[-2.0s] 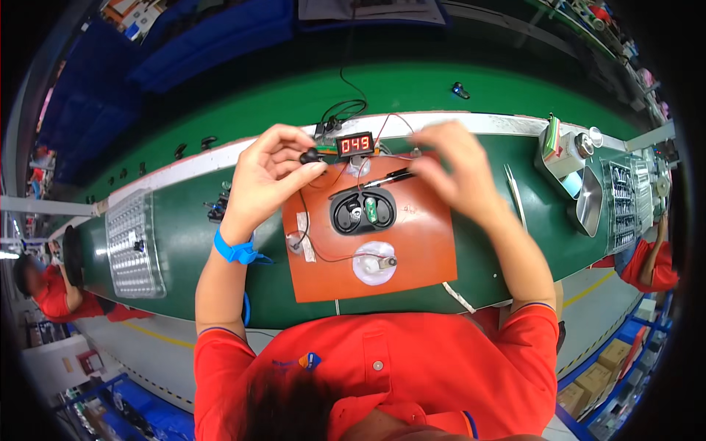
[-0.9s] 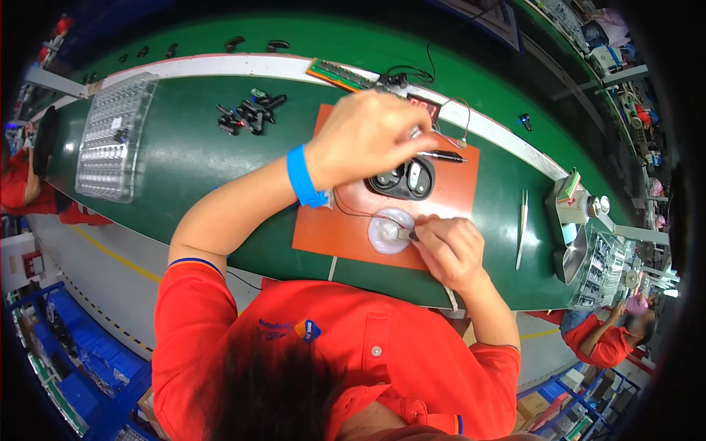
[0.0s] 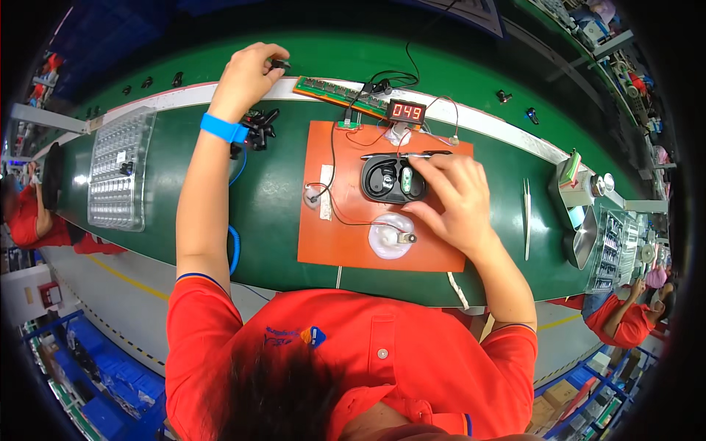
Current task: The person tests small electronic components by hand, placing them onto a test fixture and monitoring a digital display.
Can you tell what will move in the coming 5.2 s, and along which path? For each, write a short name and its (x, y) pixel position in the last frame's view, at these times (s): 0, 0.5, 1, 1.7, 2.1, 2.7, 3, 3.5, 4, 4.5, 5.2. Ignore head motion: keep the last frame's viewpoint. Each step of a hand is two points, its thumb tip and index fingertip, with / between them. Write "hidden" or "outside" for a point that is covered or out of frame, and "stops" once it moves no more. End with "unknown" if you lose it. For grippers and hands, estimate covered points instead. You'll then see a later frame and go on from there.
black earbud: (406, 180) (423, 212) (403, 241) (489, 90) stops
black earbud: (278, 65) (411, 151) (416, 171) (410, 180) (413, 180) (416, 239) (413, 238) (476, 198) (553, 138) stops
black earbud: (237, 69) (237, 69) (237, 69) (277, 67) (292, 67) (403, 130) (417, 191) (417, 181) (414, 182) (421, 239) (489, 108)
black earbud: (178, 79) (178, 79) (178, 79) (178, 79) (178, 79) (178, 79) (178, 79) (226, 59) (253, 50) (399, 154) (409, 182)
left hand: (281, 68)/(285, 54) (408, 162)/(419, 145) (405, 175)/(421, 162) (294, 63)/(293, 48) (293, 70)/(295, 59) (415, 141)/(418, 125) (408, 194)/(423, 175) (299, 48)/(303, 31) (268, 52)/(270, 40) (424, 157)/(413, 146) (384, 92)/(376, 81)
right hand: (412, 201)/(417, 162) (422, 222)/(427, 204) (421, 242)/(419, 235) (477, 124)/(484, 110) (412, 193)/(416, 165) (427, 241)/(427, 232) (430, 237)/(429, 228) (514, 94)/(517, 88) (414, 189)/(415, 168) (432, 240)/(431, 229) (488, 111)/(491, 103)

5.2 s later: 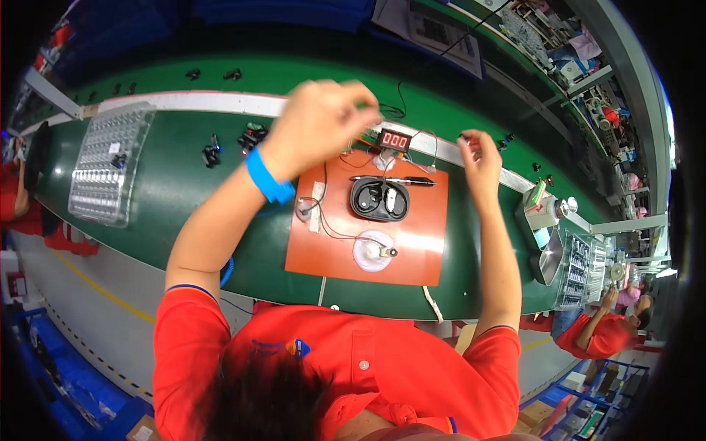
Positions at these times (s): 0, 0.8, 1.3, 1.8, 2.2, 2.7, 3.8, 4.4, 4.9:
black earbud: (463, 138) (494, 143) stops
black earbud: (390, 200) (389, 199) (403, 247) (406, 240) (460, 122) (507, 150) stops
black earbud: (233, 75) (241, 76) (390, 182) (387, 193) (385, 199) (392, 203) (448, 166) (502, 143) (502, 143)
black earbud: (193, 74) (193, 74) (193, 74) (193, 74) (220, 70) (246, 69) (397, 185) (391, 198) (393, 201)
left hand: (374, 118)/(368, 108) (240, 82)/(246, 68) (404, 167)/(398, 155) (407, 191)/(396, 179) (236, 69)/(254, 54) (240, 71)/(247, 60) (398, 187)/(397, 174) (247, 132)/(263, 114) (255, 129)/(267, 116)
right hand: (461, 141)/(465, 135) (389, 213)/(394, 188) (409, 253)/(408, 239) (414, 237)/(416, 227) (465, 123)/(470, 113) (392, 211)/(398, 189) (452, 171)/(455, 163) (392, 212)/(399, 183) (389, 211)/(398, 190)

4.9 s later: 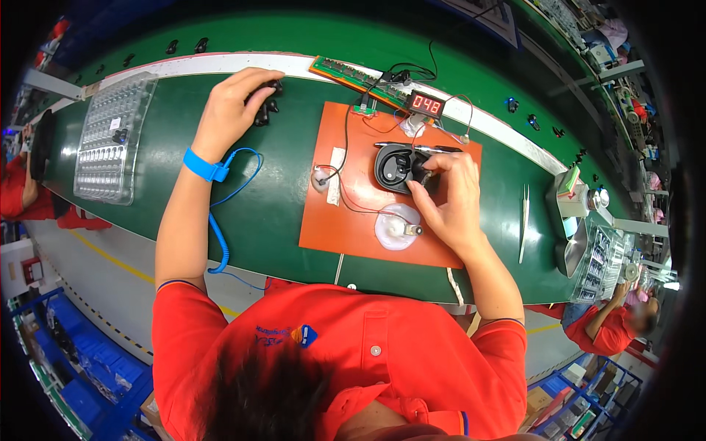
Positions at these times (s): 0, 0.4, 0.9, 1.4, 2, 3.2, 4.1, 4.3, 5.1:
black earbud: (421, 173) (425, 228) (506, 127) (550, 127) stops
black earbud: (274, 86) (261, 77) (268, 71) stops
black earbud: hidden hidden hidden (429, 157) (413, 169) (420, 172) (437, 211) (425, 225) (506, 99)
black earbud: (201, 45) (201, 45) (201, 45) (201, 45) (244, 42) (382, 28) (424, 165) (423, 172) (403, 168)
black earbud: (172, 46) (172, 46) (172, 46) (172, 46) (172, 46) (172, 46) (172, 46) (172, 46) (268, 33)
left hand: (267, 89)/(281, 75) (247, 77)/(262, 63) (380, 122)/(400, 101) (436, 197)/(467, 102) (239, 45)/(247, 28) (375, 37)/(386, 26) (406, 161)/(428, 154) (410, 162)/(434, 163) (265, 48)/(285, 34)
right hand: (416, 183)/(427, 162) (430, 231)/(433, 223) (493, 125)/(497, 118) (418, 197)/(413, 171) (415, 187)/(418, 162) (415, 194)/(429, 162) (433, 219)/(439, 203) (426, 233)/(430, 220) (491, 105)/(502, 96)

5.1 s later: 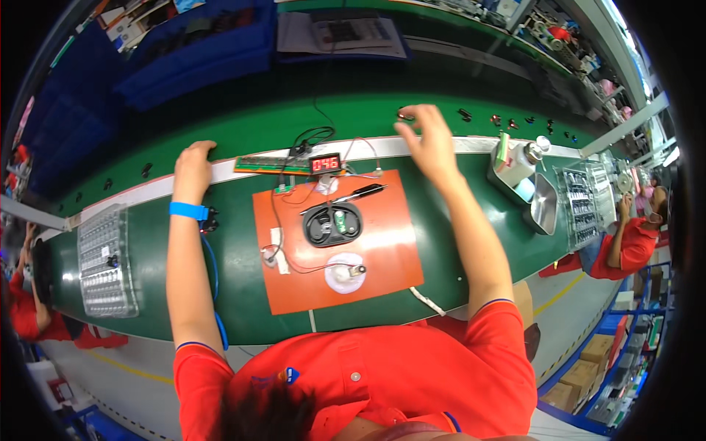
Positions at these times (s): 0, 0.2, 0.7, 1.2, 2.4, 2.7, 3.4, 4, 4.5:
black earbud: (405, 116) (428, 130) stops
black earbud: (341, 222) (341, 222) (349, 219) (368, 263) (406, 130) stops
black earbud: (198, 148) (210, 143) (298, 180) (344, 226) (343, 222) (346, 223) (359, 268) (402, 118) (433, 141)
black earbud: (147, 170) (147, 170) (147, 170) (147, 170) (186, 136) (298, 153) (361, 217) stops
left hand: (204, 157)/(214, 140) (206, 150)/(212, 131) (319, 182)/(320, 168) (357, 207)/(345, 200) (190, 146)/(184, 134) (295, 169)/(294, 141) (340, 218)/(351, 205) (203, 178)/(209, 168) (208, 181)/(214, 178)
right hand: (400, 126)/(406, 113) (363, 212)/(361, 189) (348, 232)/(348, 209) (381, 265)/(379, 254) (346, 237)/(339, 208) (352, 233)/(348, 216) (376, 267)/(371, 260) (407, 122)/(409, 114) (354, 228)/(350, 209)

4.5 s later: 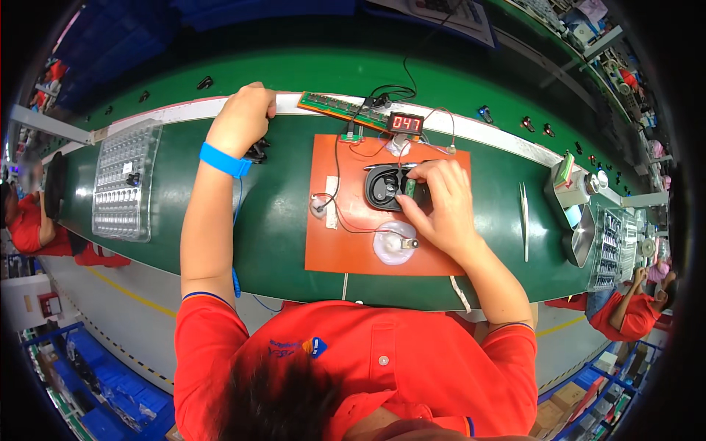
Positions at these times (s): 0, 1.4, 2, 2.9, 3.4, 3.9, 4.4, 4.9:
black earbud: (258, 113) (258, 113) (258, 113) (408, 188) (413, 240) (483, 135) (516, 125) (516, 125)
black earbud: (409, 187) (458, 199) (472, 130) (504, 124) stops
black earbud: (205, 83) hidden (239, 79) (326, 131) (407, 191) (403, 186) (403, 186) (420, 228)
left hand: (258, 113)/(266, 111) (233, 68)/(239, 50) (236, 84)/(245, 73) (394, 143)/(390, 141) (418, 169)/(408, 160) (255, 151)/(254, 132) (256, 160)/(258, 144) (253, 147)/(247, 135)
right hand: (408, 197)/(410, 177) (448, 194)/(451, 186) (457, 128)/(461, 119) (398, 202)/(411, 175) (424, 242)/(426, 232) (469, 132)/(473, 124) (403, 200)/(407, 176) (422, 234)/(426, 220)

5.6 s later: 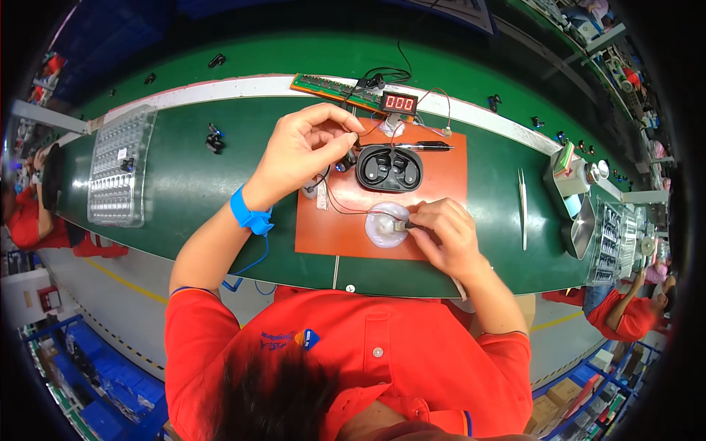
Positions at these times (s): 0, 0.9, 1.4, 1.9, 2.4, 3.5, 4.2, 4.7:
black earbud: (409, 224) (473, 59) (473, 59) (489, 71) (486, 99) (494, 107) hidden hidden
black earbud: (345, 162) (412, 143) (405, 173) (401, 172) (401, 172) (404, 226) (487, 94) (487, 94)
black earbud: (355, 147) (409, 121) (385, 120) (387, 130) (388, 146) (403, 171) stops
black earbud: (216, 61) (216, 61) (216, 61) (216, 61) (216, 61) (216, 61) (285, 51) (350, 78)
left hand: (354, 143)/(359, 133) (394, 119)/(392, 108) (383, 105)/(383, 97) (386, 117)/(386, 106) (392, 128)/(392, 121) (386, 126)/(384, 116) (276, 56)/(286, 45) (353, 97)/(353, 73)
right hand: (414, 228)/(416, 220) (407, 161)/(413, 129) (424, 183)/(403, 158) (490, 70)/(489, 58) (477, 96)/(487, 90) (418, 233)/(419, 222) (487, 99)/(496, 88) (513, 94)/(518, 83)

